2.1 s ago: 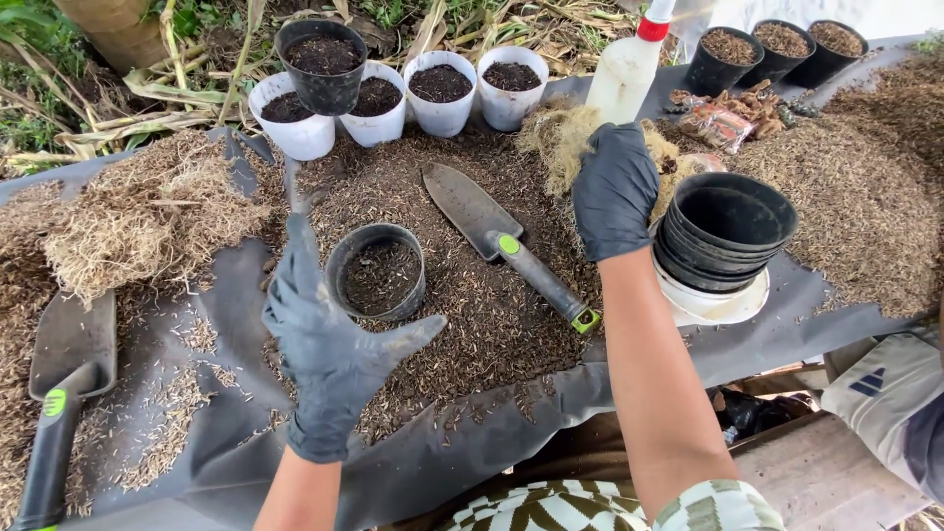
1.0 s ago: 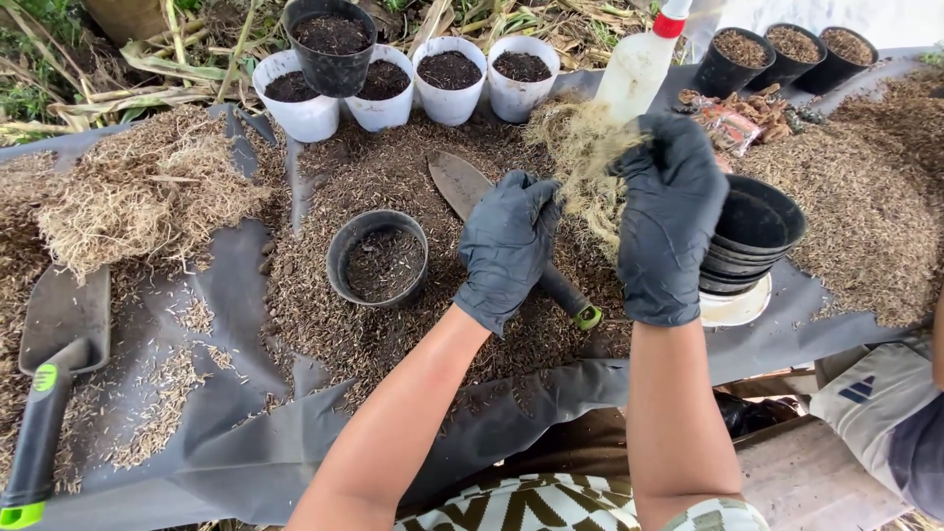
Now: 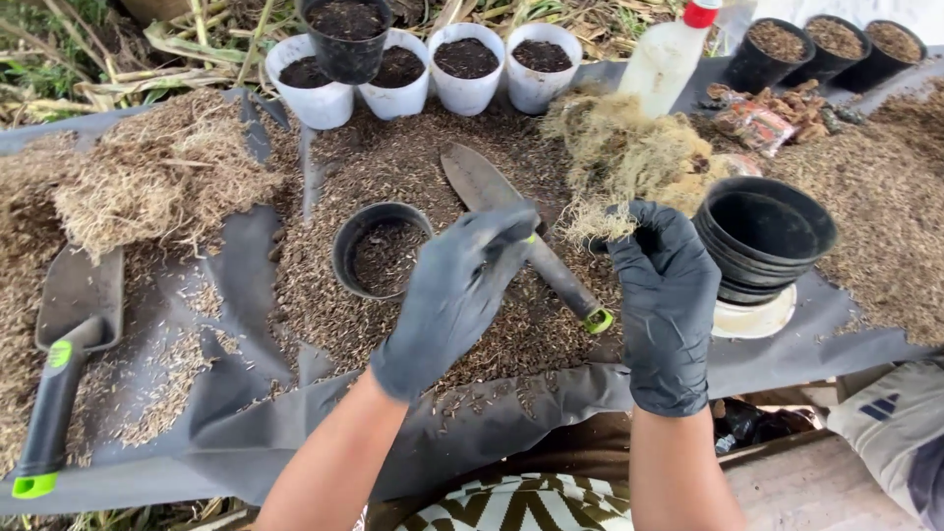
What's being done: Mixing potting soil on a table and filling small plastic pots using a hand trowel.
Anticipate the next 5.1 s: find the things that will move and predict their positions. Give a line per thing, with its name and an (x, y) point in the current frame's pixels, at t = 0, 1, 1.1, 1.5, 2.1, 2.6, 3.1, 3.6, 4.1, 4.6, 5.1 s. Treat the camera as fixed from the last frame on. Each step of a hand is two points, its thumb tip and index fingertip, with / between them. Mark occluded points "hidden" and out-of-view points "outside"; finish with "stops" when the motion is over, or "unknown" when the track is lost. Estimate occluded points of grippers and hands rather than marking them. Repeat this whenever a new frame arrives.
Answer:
small black plastic pot with soil: (382, 252) (405, 248) (408, 253) (402, 254) (397, 248) (406, 249) (354, 238) (352, 243) (349, 242) (342, 237) (350, 242)
narrow pointed trowel with grey-green handle: (528, 240) (528, 240) (528, 240) (528, 240) (528, 240) (528, 240) (506, 229) (558, 180) (542, 204) (580, 191) (519, 229)
small tuft of pale plant fibre: (597, 224) (423, 265) (432, 276) (428, 274) (422, 270) (416, 266) (356, 237) stops
left hand: (530, 238)/(542, 213) (450, 281)/(382, 200) (458, 281)/(390, 196) (460, 282)/(385, 195) (449, 289)/(387, 196) (448, 288)/(390, 203) (407, 262)/(315, 203) (375, 250)/(321, 203) (427, 292)/(293, 208) (384, 252)/(317, 203) (409, 249)/(338, 205)
right hand: (615, 231)/(632, 205) (431, 249)/(418, 243) (438, 265)/(425, 258) (420, 259)/(418, 254) (395, 269)/(393, 250) (413, 254)/(402, 255) (549, 282)/(566, 258) (569, 230)/(603, 212) (573, 240)/(570, 221) (606, 233)/(619, 208) (537, 254)/(541, 266)

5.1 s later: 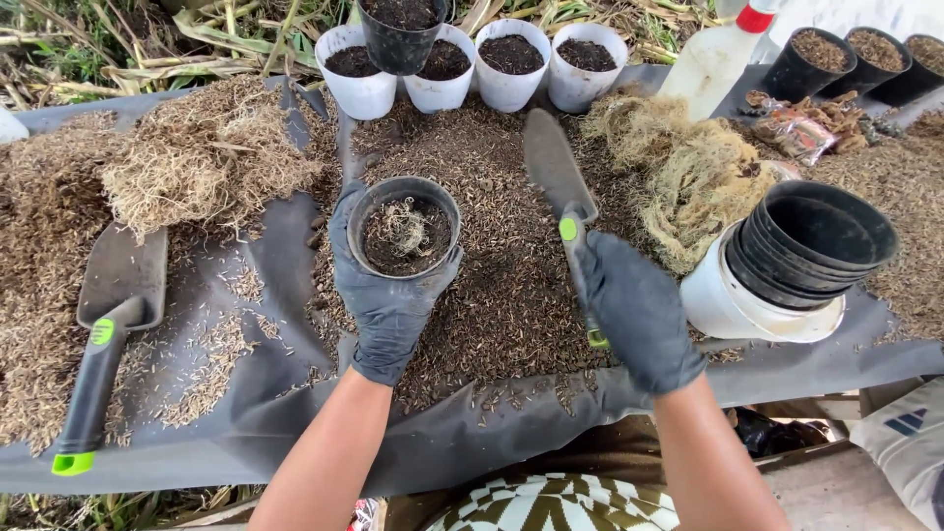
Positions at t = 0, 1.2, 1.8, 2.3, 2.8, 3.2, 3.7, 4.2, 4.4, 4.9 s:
small black plastic pot with soil: (404, 230) (400, 228) (387, 224) (377, 226) (397, 233) (381, 228) (379, 224) (378, 223) (379, 228) (382, 218)
narrow pointed trowel with grey-green handle: (569, 224) (563, 190) (573, 172) (531, 121) (505, 109) (523, 141) (559, 126) (547, 144) (561, 174) (589, 132)
small tuft of pale plant fibre: (404, 227) (400, 227) (389, 226) (378, 225) (397, 230) (382, 227) (382, 223) (381, 225) (381, 228) (383, 216)
left hand: (459, 240)/(396, 192) (458, 244)/(368, 191) (445, 236)/(348, 190) (443, 239)/(342, 193) (454, 250)/(366, 198) (439, 272)/(325, 196) (436, 253)/(349, 193) (443, 241)/(338, 188) (456, 248)/(343, 187) (440, 233)/(338, 186)
right hand: (583, 251)/(582, 264) (596, 181)/(609, 187) (587, 221)/(612, 198) (563, 143)/(566, 136) (526, 109)/(549, 112) (547, 164)/(536, 137) (597, 168)/(592, 167) (562, 170)/(564, 145) (591, 200)/(572, 171) (693, 160)/(676, 199)

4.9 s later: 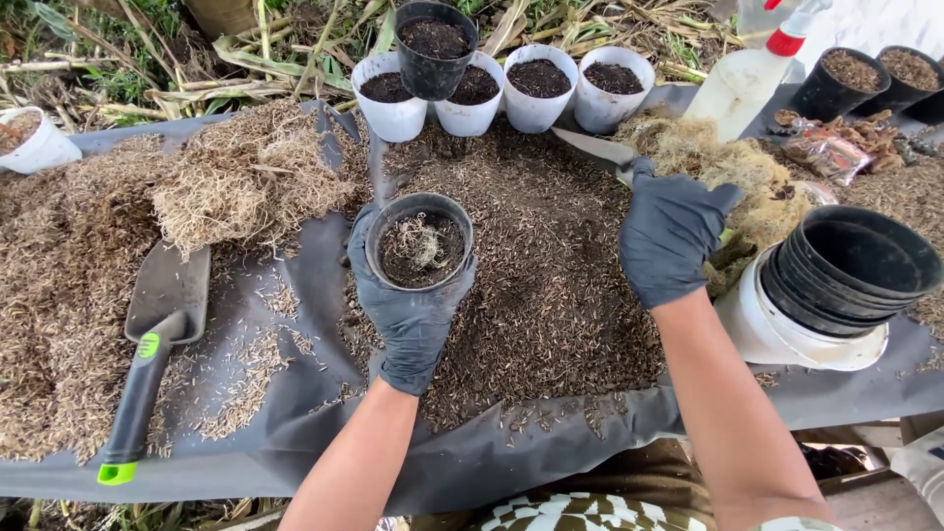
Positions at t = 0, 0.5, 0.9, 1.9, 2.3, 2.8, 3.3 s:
small black plastic pot with soil: (419, 245) (421, 245) (425, 245) (449, 327) stops
narrow pointed trowel with grey-green handle: (622, 161) (649, 203) (632, 153) (541, 144) (522, 139) (594, 187) (582, 153)
small tuft of pale plant fibre: (420, 243) (422, 245) (425, 245) (452, 324) stops
left hand: (475, 259)/(379, 214) (477, 258)/(387, 214) (477, 256)/(385, 214) (499, 350)/(418, 288) stops
right hand: (733, 193)/(712, 229) (696, 221)/(688, 221) (663, 186)/(677, 204) (588, 161)/(633, 183) (553, 148)/(531, 149) (639, 203)/(601, 187) (593, 169)/(593, 166)

